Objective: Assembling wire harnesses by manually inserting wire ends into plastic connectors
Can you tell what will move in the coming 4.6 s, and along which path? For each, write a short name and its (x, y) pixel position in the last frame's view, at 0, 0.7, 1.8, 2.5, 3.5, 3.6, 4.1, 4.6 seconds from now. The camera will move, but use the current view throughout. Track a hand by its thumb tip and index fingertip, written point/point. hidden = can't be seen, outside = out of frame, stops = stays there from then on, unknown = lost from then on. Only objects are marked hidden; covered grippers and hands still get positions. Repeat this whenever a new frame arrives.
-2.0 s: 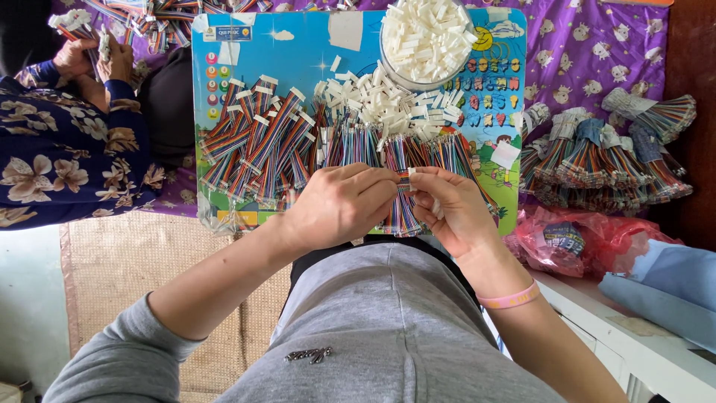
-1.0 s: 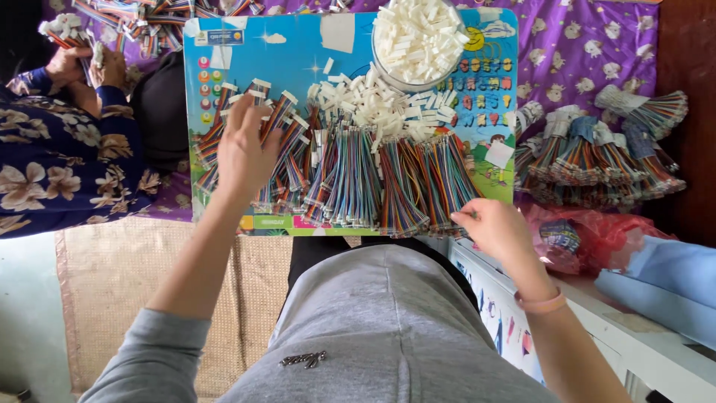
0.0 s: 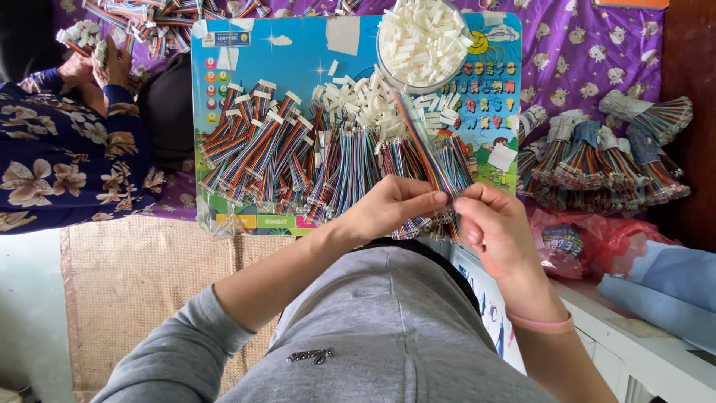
rainbow ribbon cable: (425, 151) (407, 148) (395, 205) (377, 188) (358, 216) stops
handful of white connectors: hidden hidden hidden (453, 190) (469, 213) (467, 213) (465, 216) (463, 221)
left hand: (446, 194)/(434, 221) (427, 165)/(435, 172) (420, 182)/(418, 192) (404, 158)/(410, 166) (409, 214)/(411, 213) (409, 214)/(409, 213) (409, 221)/(409, 218) (407, 221)/(403, 219)
right hand: (455, 202)/(455, 205) (415, 209)/(422, 214) (438, 156)/(429, 159) (450, 170)/(419, 144) (438, 194)/(424, 181) (438, 196)/(423, 182) (434, 196)/(421, 184) (433, 202)/(419, 189)

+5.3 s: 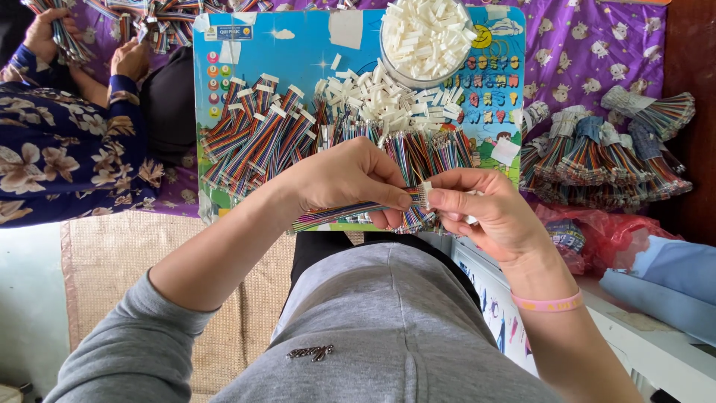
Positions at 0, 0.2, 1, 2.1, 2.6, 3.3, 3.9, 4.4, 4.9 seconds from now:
rainbow ribbon cable: (356, 209) (357, 210) (353, 201) (364, 174) (363, 176) (359, 178) (356, 177) (359, 184) (287, 134)
handful of white connectors: (471, 213) (470, 199) (452, 201) (459, 211) (458, 210) (456, 210) (452, 210) (456, 194) hidden
white plastic connector: (427, 194) (427, 190) (415, 192) (431, 173) (430, 172) (428, 172) (424, 172) (421, 179) (307, 99)
left hand: (408, 208)/(410, 209) (409, 201)/(409, 207) (398, 199)/(401, 217) (411, 185)/(403, 171) (410, 184)/(405, 189) (408, 185)/(400, 185) (408, 184)/(394, 187) (400, 187)/(393, 189) (305, 118)/(308, 118)
right hand: (431, 199)/(424, 190) (430, 195)/(426, 187) (411, 198)/(412, 193) (430, 177)/(425, 173) (437, 177)/(430, 176) (431, 178)/(427, 174) (427, 177)/(422, 174) (420, 185)/(419, 180) (485, 148)/(473, 170)

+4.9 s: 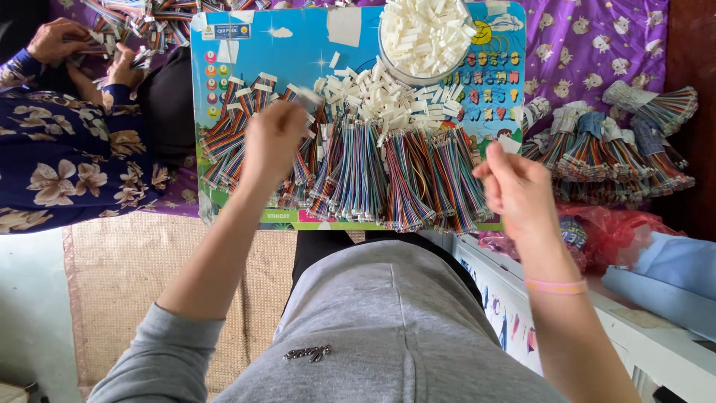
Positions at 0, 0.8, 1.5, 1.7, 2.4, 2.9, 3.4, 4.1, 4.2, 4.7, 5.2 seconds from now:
rainbow ribbon cable: (286, 132) (269, 146) stops
rainbow ribbon cable: (465, 175) (470, 184) (428, 130) (411, 132) (405, 195) (399, 204) (396, 209) (385, 200) (384, 189) (381, 225) (364, 197)
handful of white connectors: hidden hidden hidden hidden hidden hidden hidden (456, 201) (453, 182) (444, 178) (433, 186)
white plastic connector: (307, 96) (278, 99) (278, 99) (278, 99) (278, 99) (278, 99) (278, 99) hidden hidden hidden hidden
white plastic connector: hidden hidden hidden hidden hidden hidden hidden hidden hidden (424, 157) (434, 168)
left hand: (305, 115)/(308, 115) (450, 201)/(416, 217) (448, 169)/(456, 167) (435, 139)/(445, 142) (433, 171)/(436, 176) (436, 175)/(434, 187) (432, 179)/(427, 193) (426, 168)/(428, 176) (418, 153)/(424, 161) (424, 210)/(429, 209) (407, 178)/(411, 183)
right hand: (487, 145)/(475, 167) (498, 195)/(504, 219) (436, 194)/(436, 205) (431, 195)/(433, 208) (457, 142)/(433, 150) (433, 143)/(426, 147) (438, 142)/(432, 151) (448, 132)/(421, 144) (463, 130)/(429, 126) (429, 153)/(416, 143) (420, 177)/(414, 161)

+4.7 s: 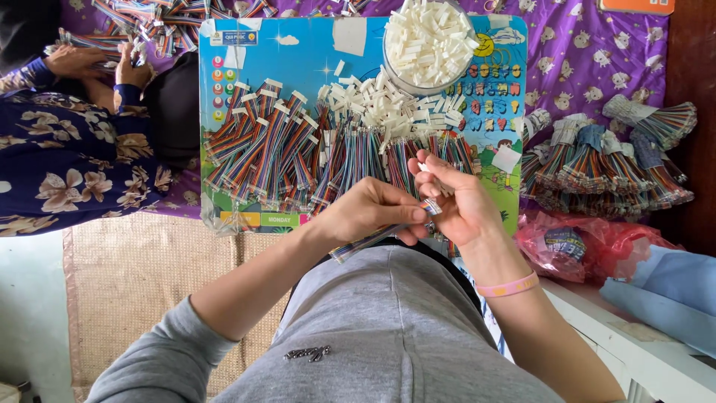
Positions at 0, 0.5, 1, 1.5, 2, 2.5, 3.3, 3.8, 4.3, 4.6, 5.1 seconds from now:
rainbow ribbon cable: (380, 233) (364, 205) (353, 209) (351, 210) (344, 211) (347, 204) (347, 202) (347, 207) (345, 212) stops
handful of white connectors: (443, 188) (433, 196) (444, 201) (447, 209) (444, 209) (446, 200) (447, 199) (449, 204) (449, 204) (450, 200) (443, 203)
white plastic connector: (424, 167) (434, 178) (415, 192) (416, 199) (413, 200) (415, 202) (415, 202) (412, 208) (414, 204) (414, 199) (409, 204)
left hand: (423, 219)/(428, 218) (407, 187)/(410, 192) (397, 208)/(399, 208) (399, 212)/(403, 211) (398, 214)/(403, 214) (399, 209)/(406, 210) (399, 212)/(402, 215) (398, 220)/(400, 222) stops
right hand: (429, 163)/(417, 153) (420, 186)/(415, 170) (425, 195)/(416, 186) (427, 204)/(417, 192) (421, 204)/(414, 194) (419, 205)/(414, 196) (419, 207)/(414, 199) (416, 214)/(416, 204) (414, 211)/(415, 204) (416, 204)/(417, 200) (406, 207)/(408, 201)

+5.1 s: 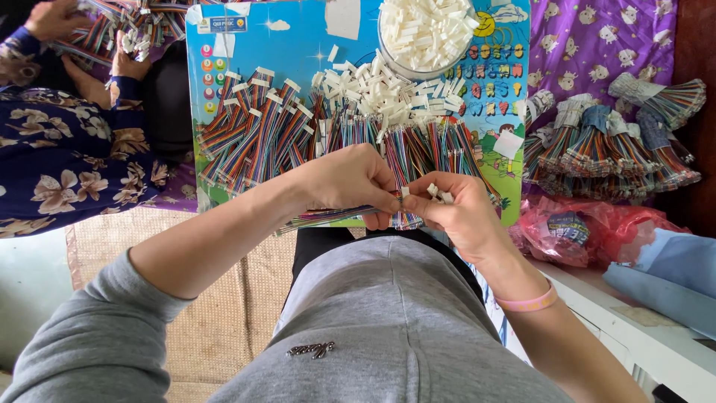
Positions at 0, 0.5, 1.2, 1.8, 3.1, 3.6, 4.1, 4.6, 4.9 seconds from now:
rainbow ribbon cable: (340, 213) (338, 212) (344, 198) (345, 172) (346, 199) (270, 143) (280, 145) stops
rainbow ribbon cable: hidden hidden hidden hidden hidden (450, 190) (444, 145) (417, 167) (421, 165)
white plastic connector: (405, 196) (402, 201) (407, 192) (417, 180) (406, 191) (287, 100) stops
left hand: (395, 208)/(399, 216) (384, 206)/(385, 224) (391, 197)/(385, 217) (393, 189)/(381, 187) (393, 195)/(378, 204) (292, 110)/(286, 88) (427, 194)/(421, 201) (404, 191)/(395, 202) (408, 200)/(393, 208)
right hand: (402, 200)/(404, 194) (401, 205)/(404, 199) (401, 199)/(403, 195) (417, 183)/(414, 180) (407, 194)/(405, 189) (450, 239)/(456, 249) (443, 198)/(434, 198) (423, 198)/(429, 221) (414, 208)/(420, 203)

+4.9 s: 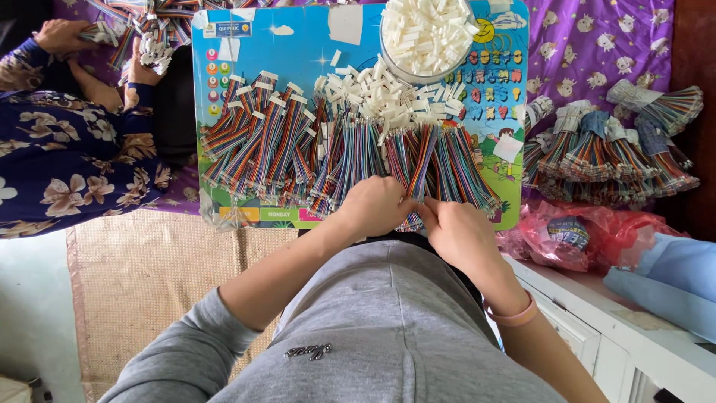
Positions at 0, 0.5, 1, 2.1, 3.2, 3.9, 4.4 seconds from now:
rainbow ribbon cable: (424, 166) (431, 161) (426, 132) (393, 186) (388, 198) (379, 211) (359, 208)
white plastic connector: hidden hidden hidden hidden hidden (431, 169) (428, 189)
left hand: (411, 200)/(396, 208) (424, 198)/(424, 191) (449, 183)/(449, 195) (423, 124)/(429, 134) (432, 165)/(433, 176) (423, 197)/(424, 201) (408, 205)/(410, 207)
right hand: (417, 207)/(423, 203) (437, 187)/(430, 198) (431, 197)/(433, 204) (441, 181)/(428, 194) (439, 137)/(426, 149) (437, 175)/(422, 160) (438, 189)/(425, 179)

